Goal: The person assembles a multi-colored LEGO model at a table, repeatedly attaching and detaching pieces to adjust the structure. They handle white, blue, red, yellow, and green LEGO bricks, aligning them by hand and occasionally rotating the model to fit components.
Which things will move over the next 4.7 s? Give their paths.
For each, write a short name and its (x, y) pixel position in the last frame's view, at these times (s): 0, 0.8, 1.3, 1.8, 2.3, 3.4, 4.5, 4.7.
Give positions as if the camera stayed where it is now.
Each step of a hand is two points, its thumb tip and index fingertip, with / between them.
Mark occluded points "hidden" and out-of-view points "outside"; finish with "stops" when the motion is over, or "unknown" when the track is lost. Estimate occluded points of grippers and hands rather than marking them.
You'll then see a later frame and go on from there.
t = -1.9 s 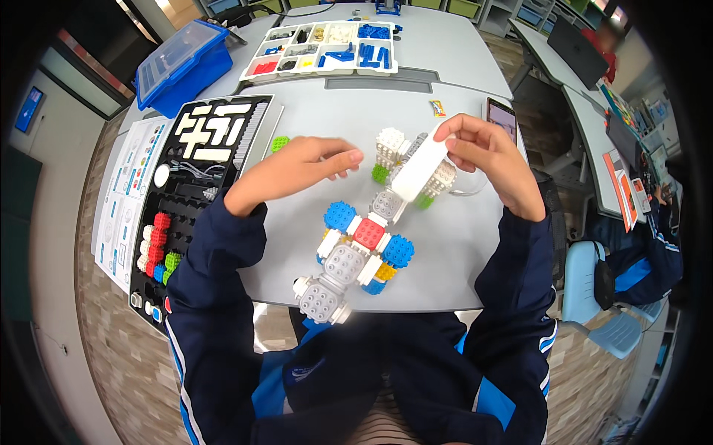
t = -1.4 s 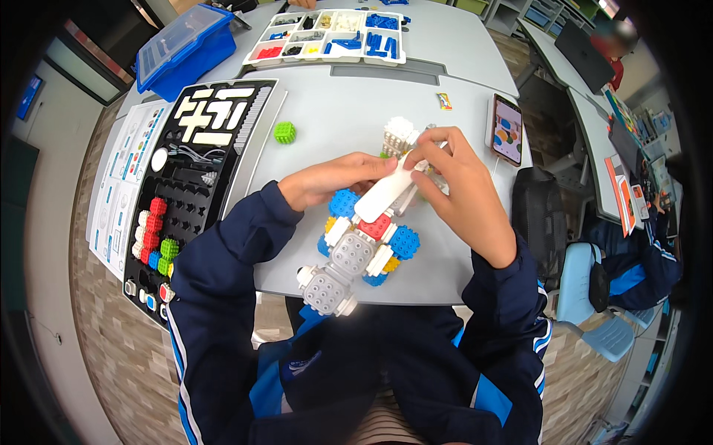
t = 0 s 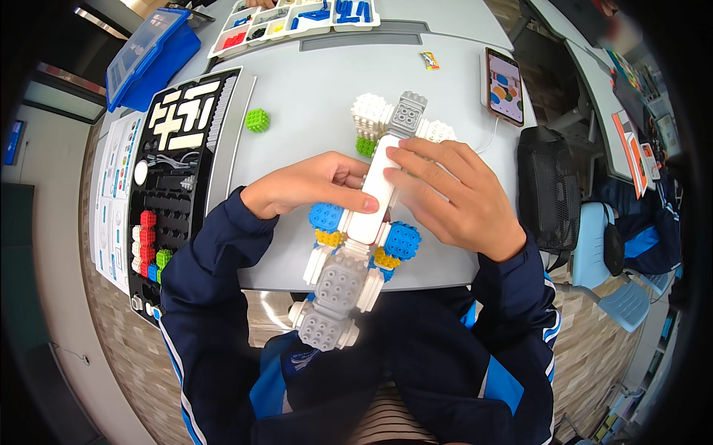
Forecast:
multi-colored block model: (364, 228) (364, 227) (366, 225) (367, 223) (363, 216) (377, 210) (422, 179) (421, 177)
long white plate: (375, 189) (374, 190) (375, 190) (374, 191) (372, 188) (386, 179) (428, 151) (425, 150)
left hand: (378, 210)/(386, 198) (364, 238)/(367, 209) (369, 239)/(372, 218) (366, 240)/(371, 221) (378, 193)/(379, 188) (329, 161)/(349, 160) (176, 210)/(163, 207) (189, 132)/(183, 131)
right hand: (414, 197)/(396, 170) (387, 189)/(369, 184) (381, 186)/(371, 174) (383, 184)/(370, 175) (387, 168)/(381, 158) (424, 146)/(414, 120) (449, 133)/(444, 114) (448, 133)/(444, 115)

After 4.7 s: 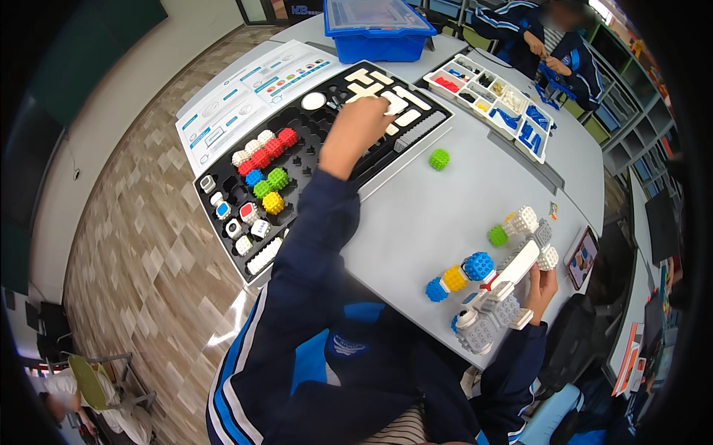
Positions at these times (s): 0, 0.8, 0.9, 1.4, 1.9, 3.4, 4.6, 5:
multi-colored block model: (504, 280) (483, 288) (484, 292) (491, 304) (486, 303) (508, 299) (488, 301) (487, 306)
long white plate: (517, 265) (499, 272) (500, 275) (506, 287) (502, 283) (520, 284) (498, 285) (499, 288)
shorter white plate: (408, 118) (405, 112) (405, 113) (407, 117) (412, 111) hidden (497, 263) (498, 270)
left hand: (389, 118)/(383, 111) (401, 115)/(389, 110) (406, 107)/(400, 102) (400, 120)/(391, 112) (404, 107)/(398, 104) (512, 262)/(517, 268) (508, 260)/(517, 274) (505, 261)/(518, 285)
right hand: (534, 265)/(539, 252) (525, 265)/(533, 253) (525, 266)/(533, 253) (528, 272)/(538, 254) (526, 270)/(534, 252) (534, 274)/(532, 266) (518, 270)/(527, 251) (519, 270)/(528, 250)

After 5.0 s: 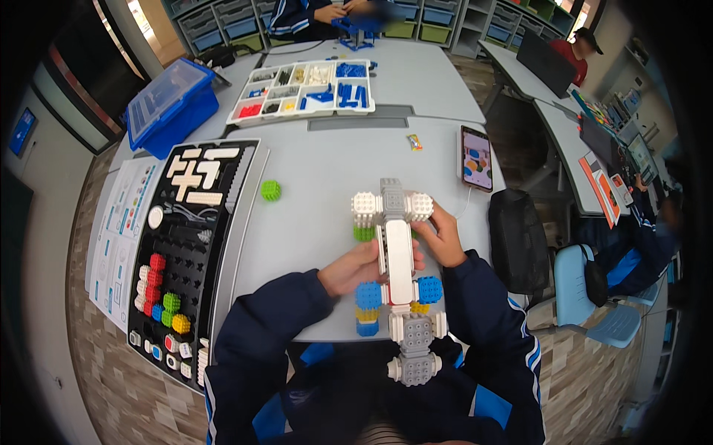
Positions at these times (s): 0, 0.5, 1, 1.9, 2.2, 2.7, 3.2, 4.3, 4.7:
multi-colored block model: (400, 284) (404, 287) (397, 288) (375, 289) (383, 288) (397, 287) (401, 287) (397, 290) (398, 294)
long white plate: (399, 260) (404, 265) (398, 264) (373, 265) (381, 264) (396, 262) (402, 261) (398, 265) (398, 269)
shorter white plate: (381, 249) (383, 252) (379, 251) (358, 251) (366, 250) (379, 250) (383, 248) (380, 251) (380, 257)
left hand: (378, 239)/(416, 243) (378, 243)/(418, 249) (374, 239)/(413, 249) (354, 238)/(392, 247) unknown
right hand: (413, 224)/(408, 201) (414, 224)/(409, 201) (414, 225)/(409, 201) (529, 230)/(536, 245) (529, 231)/(537, 242) (533, 212)/(546, 196) (412, 246)/(405, 214) (405, 255)/(394, 223) (402, 256)/(391, 225)

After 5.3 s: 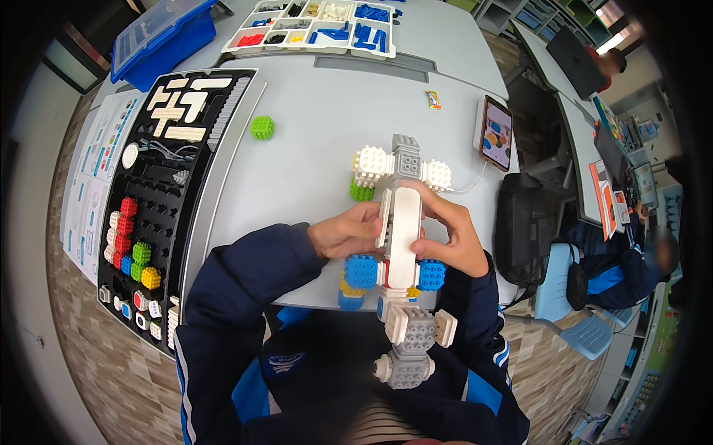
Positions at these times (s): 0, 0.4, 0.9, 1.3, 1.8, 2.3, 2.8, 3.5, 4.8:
multi-colored block model: (400, 265) (399, 264) (394, 267) (383, 259) (386, 260) (385, 259) (384, 255) (403, 268) (401, 268)
long white plate: (403, 237) (402, 235) (395, 239) (384, 232) (387, 234) (387, 233) (384, 232) (404, 240) (404, 241)
shorter white plate: (383, 218) (383, 216) (374, 220) (365, 213) (365, 215) (364, 213) (363, 210) (384, 222) (383, 220)
left hand: (381, 223)/(420, 214) (379, 224)/(422, 214) (377, 245)/(411, 210) (363, 236)/(402, 211) (368, 235)/(397, 211) (368, 230)/(396, 211) (355, 187)/(397, 202) (379, 202)/(420, 210) (385, 235)/(414, 219)
right hand: (409, 248)/(401, 185) (405, 246)/(403, 183) (399, 260)/(396, 186) (393, 258)/(390, 181) (397, 257)/(387, 181) (396, 257)/(387, 180) (395, 257)/(388, 180) (407, 263)/(397, 187) (414, 268)/(402, 187)

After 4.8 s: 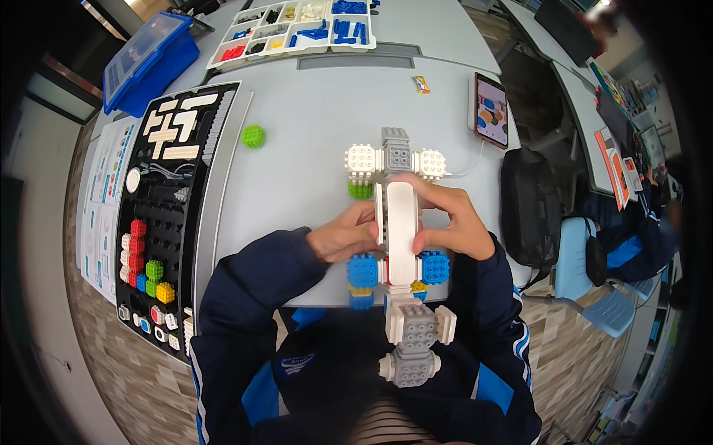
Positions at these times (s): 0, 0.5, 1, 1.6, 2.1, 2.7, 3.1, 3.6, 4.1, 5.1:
multi-colored block model: (401, 260) (400, 264) (405, 267) (403, 266) (400, 272) (403, 277) (406, 276) (403, 267) (407, 273) (403, 274)
long white plate: (401, 233) (400, 236) (404, 239) (403, 239) (400, 243) (402, 249) (405, 247) (397, 239) (405, 244) (400, 246)
shorter white plate: (379, 214) (379, 220) (382, 224) (382, 223) (378, 227) (381, 234) (383, 231) (365, 228) (342, 232) (374, 232)
left hand: (378, 229)/(413, 208) (379, 233)/(414, 212) (380, 231)/(419, 214) (370, 193)/(421, 208) (371, 195)/(416, 213) (370, 193)/(419, 215) (380, 235)/(397, 222) (371, 227)/(372, 230) (343, 222)/(367, 228) (382, 238)/(378, 242)
right hand: (411, 260)/(395, 178) (412, 266)/(393, 183) (416, 271)/(395, 187) (411, 264)/(395, 185) (413, 272)/(394, 194) (417, 276)/(393, 202) (416, 269)/(393, 194) (413, 254)/(375, 188) (418, 258)/(384, 195) (415, 261)/(380, 195)

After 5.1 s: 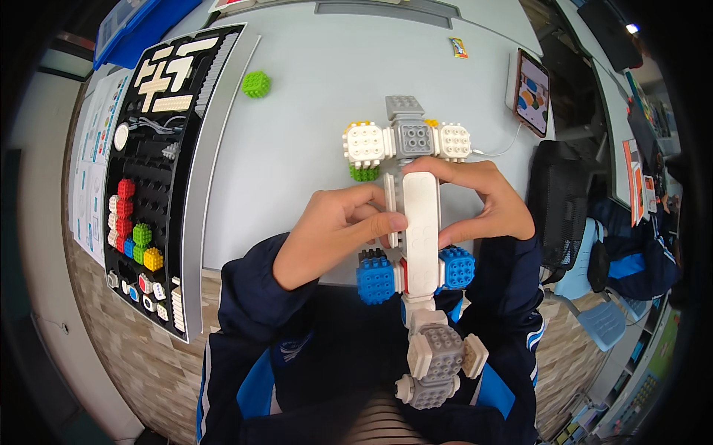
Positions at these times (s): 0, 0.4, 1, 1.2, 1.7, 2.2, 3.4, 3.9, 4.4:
left hand: (401, 220)/(394, 221) (401, 219)/(394, 216) (392, 234)/(410, 230) (396, 239)/(414, 225) (391, 208)/(429, 198) (392, 192)/(429, 203) (388, 181)/(434, 198) (393, 232)/(424, 219) (391, 231)/(426, 209)
right hand: (435, 251)/(406, 169) (434, 253)/(404, 170) (434, 253)/(405, 168) (433, 256)/(402, 167) (437, 257)/(405, 167) (439, 259)/(405, 168) (435, 256)/(406, 172) (437, 264)/(408, 171) (437, 271)/(410, 175)

